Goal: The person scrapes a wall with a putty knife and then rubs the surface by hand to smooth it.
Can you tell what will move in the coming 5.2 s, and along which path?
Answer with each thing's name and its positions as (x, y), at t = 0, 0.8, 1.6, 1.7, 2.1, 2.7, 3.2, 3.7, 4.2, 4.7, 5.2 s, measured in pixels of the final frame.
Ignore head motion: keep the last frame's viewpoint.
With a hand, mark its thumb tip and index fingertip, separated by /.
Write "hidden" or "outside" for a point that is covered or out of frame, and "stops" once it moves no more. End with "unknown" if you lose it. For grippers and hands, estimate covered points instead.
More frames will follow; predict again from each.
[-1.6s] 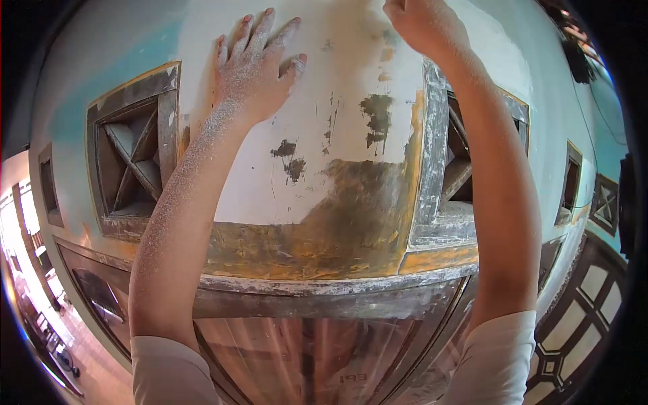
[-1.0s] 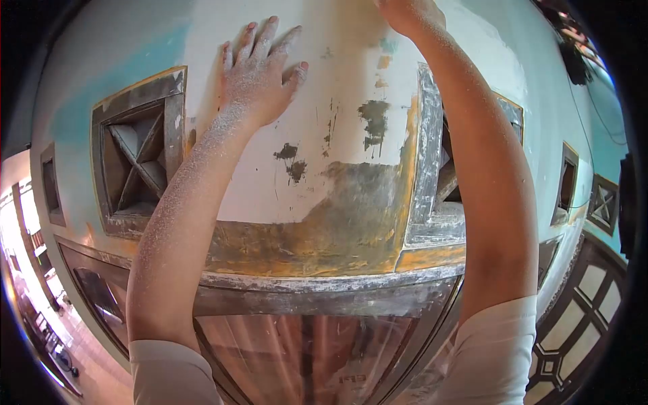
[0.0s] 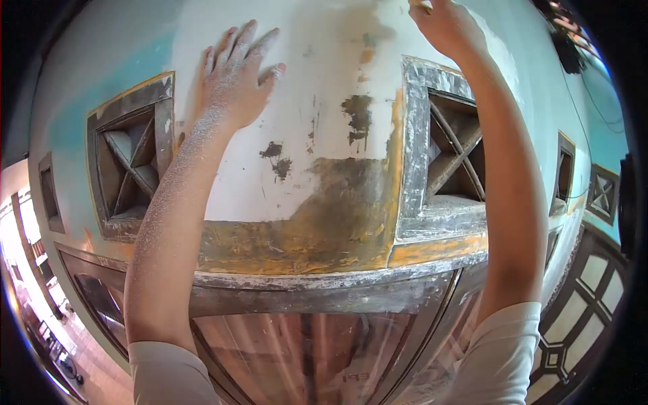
putty knife with yellow handle: (422, 4) (475, 60) (507, 103) (510, 112) (526, 127) (429, 157) (435, 177) (433, 167) (428, 186) (420, 195) (394, 210)
left hand: (277, 67)/(273, 30) (276, 95)/(272, 57) unknown
right hand: (415, 8)/(420, 4) (472, 68)/(480, 66) (503, 120)/(508, 113) (507, 129)/(511, 122) (521, 135)/(523, 126) (438, 183)/(442, 157) (449, 195)/(445, 179) (453, 177)/(448, 164) (444, 202)/(442, 191) (432, 213)/(434, 203) (399, 242)/(405, 219)

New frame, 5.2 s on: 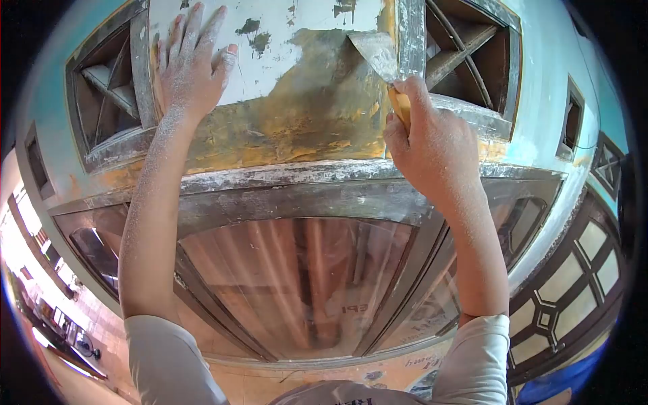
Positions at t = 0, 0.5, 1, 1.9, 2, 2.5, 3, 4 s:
putty knife with yellow handle: (390, 80) (381, 79) (369, 85) (335, 71) (334, 71) (340, 107) (352, 103) (340, 94)
right hand: (397, 117)/(403, 92) (385, 117)/(397, 90) (375, 122)/(382, 93) (340, 105)/(351, 83) (339, 108)/(351, 87) (343, 151)/(354, 120) (365, 138)/(364, 109) (361, 120)/(354, 95)

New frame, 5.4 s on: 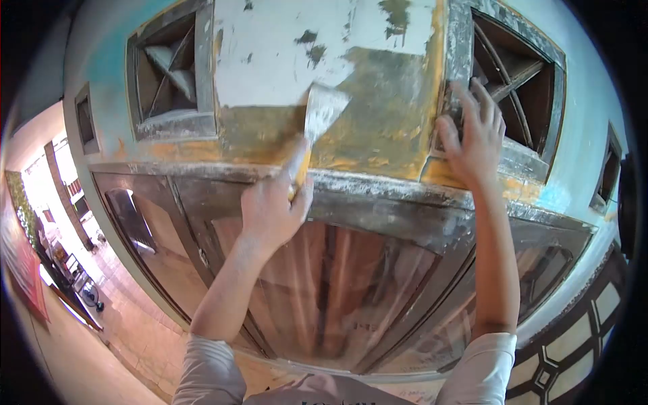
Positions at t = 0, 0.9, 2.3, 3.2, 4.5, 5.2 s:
putty knife with yellow handle: (309, 140) (369, 110) (390, 44) (249, 93) (225, 148) (232, 157)
left hand: (306, 178)/(300, 135) (367, 151)/(359, 98) (384, 79)/(378, 34) (256, 132)/(240, 97) (228, 181)/(217, 150) (235, 185)/(222, 153)
right hand: (445, 113)/(456, 81) (448, 116)/(461, 85) (451, 115)/(468, 87) (386, 78)/(387, 37) (336, 24)/outside (331, 30)/outside

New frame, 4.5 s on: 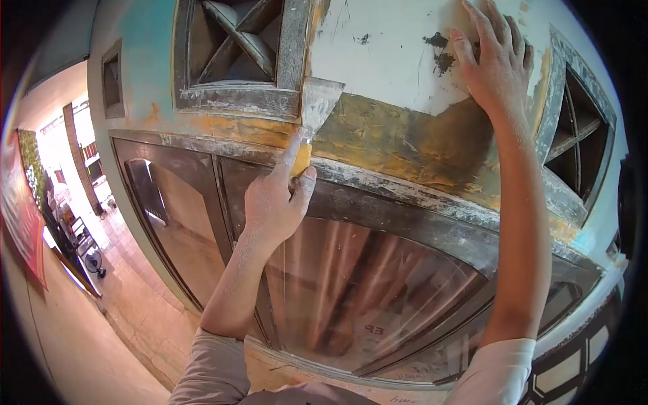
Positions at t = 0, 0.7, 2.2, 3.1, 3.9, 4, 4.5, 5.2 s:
putty knife with yellow handle: (307, 136) (312, 148) (314, 158) (320, 156) (324, 137) (323, 120) (330, 135) (328, 120)
left hand: (305, 177)/(296, 136) (312, 182)/(300, 142) (312, 184)/(317, 206) (317, 176)/(315, 207) (322, 156)/(314, 187) (323, 147)/(313, 178) (328, 154)/(319, 188) (327, 140)/(322, 177)

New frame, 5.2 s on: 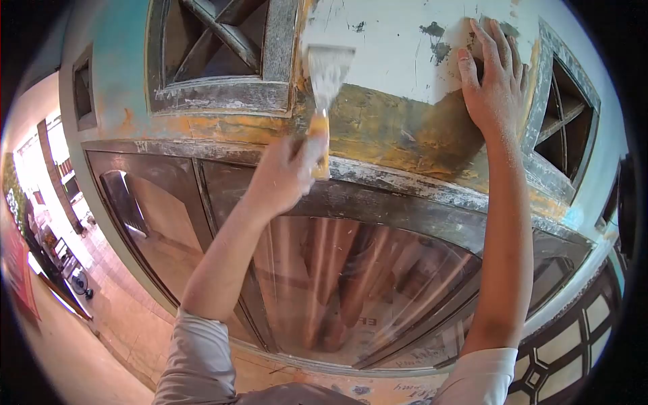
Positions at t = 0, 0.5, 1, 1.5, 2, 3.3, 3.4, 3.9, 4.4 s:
putty knife with yellow handle: (321, 112) (320, 134) (303, 108) (299, 105) (329, 105) (325, 121) (319, 95) (322, 111) (322, 132)
left hand: (322, 133)/(316, 174) (320, 150)/(311, 181) (299, 122)/(304, 115) (302, 146)/(299, 93) (330, 147)/(325, 89) (328, 154)/(321, 107) (326, 135)/(315, 90) (326, 148)/(320, 103) (324, 161)/(319, 116)

